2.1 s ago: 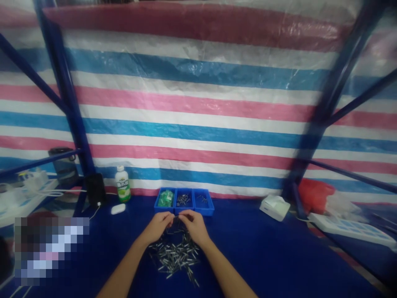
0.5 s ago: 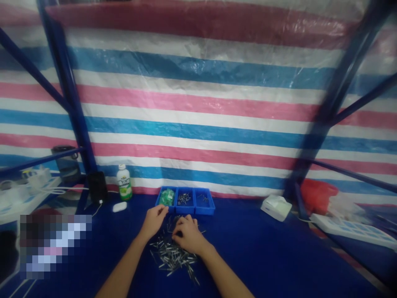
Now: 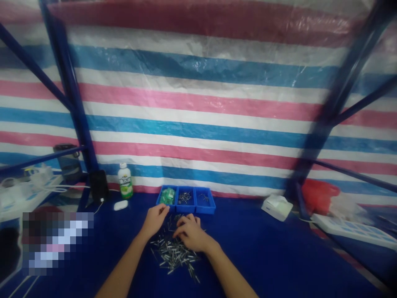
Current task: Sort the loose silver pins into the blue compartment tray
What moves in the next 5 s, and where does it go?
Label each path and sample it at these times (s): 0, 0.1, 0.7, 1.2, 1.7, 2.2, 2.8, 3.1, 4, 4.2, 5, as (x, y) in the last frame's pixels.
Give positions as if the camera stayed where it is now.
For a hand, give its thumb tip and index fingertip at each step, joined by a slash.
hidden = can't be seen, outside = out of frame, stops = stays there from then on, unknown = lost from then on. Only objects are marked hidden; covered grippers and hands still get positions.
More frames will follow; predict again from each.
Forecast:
left hand: (169, 206)/(168, 214) (169, 206)/(168, 213) (169, 206)/(168, 214) (172, 209)/(170, 216) (178, 222)/(177, 223) (177, 218)/(177, 224) (163, 200)/(167, 208) (167, 203)/(167, 209) (165, 216)/(173, 215) (166, 219)/(175, 220) (169, 217)/(176, 218)
right hand: (181, 233)/(172, 238) (179, 234)/(173, 237) (178, 235)/(175, 236) (183, 227)/(180, 229) (183, 217)/(179, 221) (182, 216)/(180, 217) (191, 200)/(187, 203) (178, 226)/(177, 226) (182, 223)/(175, 217) (183, 224)/(175, 219) (202, 216)/(194, 216)

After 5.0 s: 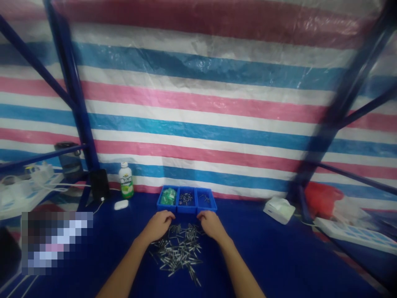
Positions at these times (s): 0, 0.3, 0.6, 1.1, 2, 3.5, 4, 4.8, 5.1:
left hand: (170, 218)/(177, 219) (172, 221)/(179, 223) (171, 217)/(177, 217) (171, 217)/(177, 217) (178, 220)/(177, 227) (172, 208)/(171, 216) (173, 210)/(173, 217) (180, 218)/(179, 225) (177, 212)/(177, 220)
right hand: (203, 217)/(195, 217) (198, 221)/(189, 223) (192, 231)/(189, 232) (191, 237)/(188, 237) (185, 223)/(180, 219) (185, 219)/(183, 221) (182, 244)/(180, 242) (182, 221)/(180, 222) (182, 216)/(181, 213)

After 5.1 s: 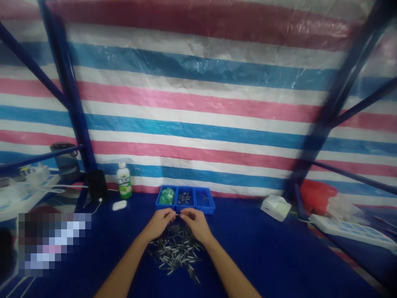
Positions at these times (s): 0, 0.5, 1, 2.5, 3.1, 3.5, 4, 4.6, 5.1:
silver pin: (177, 214) (189, 209) hidden hidden hidden hidden hidden hidden hidden
left hand: (176, 211)/(175, 220) (169, 203)/(173, 214) (166, 201)/(171, 211) (171, 206)/(171, 214) (178, 217)/(177, 224) (178, 217)/(175, 225) (177, 214)/(176, 222) (173, 209)/(173, 215) (172, 209)/(172, 215)
right hand: (181, 216)/(180, 212) (192, 208)/(191, 207) (193, 202)/(189, 206) (178, 240)/(175, 243) (183, 218)/(179, 221) (181, 220)/(176, 218) (183, 216)/(177, 213) (189, 205)/(192, 214) (184, 211)/(183, 212)

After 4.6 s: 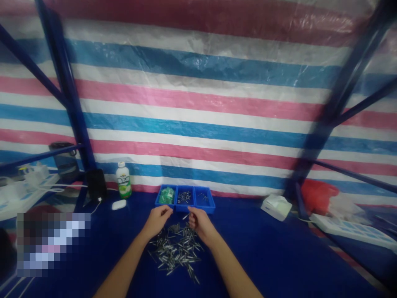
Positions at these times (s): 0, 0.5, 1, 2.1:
silver pin: (185, 217) (184, 216) (187, 208) hidden
right hand: (189, 204)/(192, 214) (184, 211)/(182, 211) (187, 211)/(186, 206) (178, 241)/(179, 242)

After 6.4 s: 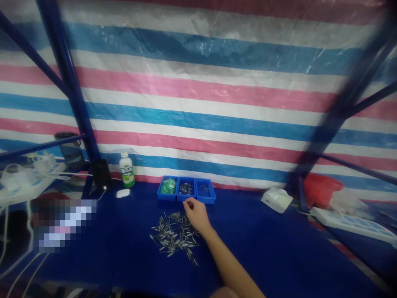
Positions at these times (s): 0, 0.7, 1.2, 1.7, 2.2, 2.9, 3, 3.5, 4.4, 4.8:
right hand: (185, 202)/(183, 205) (165, 225)/(171, 224) (168, 222)/(171, 223) (173, 219)/(172, 221) (185, 203)/(180, 201) (188, 195)/(188, 191) (191, 193)/(190, 193) (187, 196)/(185, 198) (174, 214)/(174, 214) (177, 209)/(176, 209)

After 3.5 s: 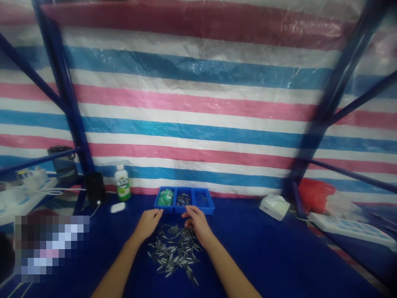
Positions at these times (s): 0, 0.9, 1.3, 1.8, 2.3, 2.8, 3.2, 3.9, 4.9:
silver pin: hidden (169, 226) (173, 221) (172, 217) (177, 218) (179, 216) hidden hidden hidden
silver pin: hidden hidden hidden hidden hidden hidden hidden (164, 232) (173, 221)
left hand: (162, 209)/(157, 221) (167, 213)/(162, 224) (172, 219)/(168, 229) (170, 214)/(170, 223) (165, 208)/(167, 214) (160, 214)/(161, 217) (153, 230)/(160, 230) (157, 227)/(161, 230) (172, 222)/(173, 223)
right hand: (186, 207)/(184, 210) (173, 229)/(173, 229) (176, 223)/(174, 222) (175, 217)/(173, 217) (181, 211)/(183, 221) (179, 216)/(178, 216) (163, 239)/(158, 238) (170, 234)/(165, 235) (177, 220)/(175, 222)

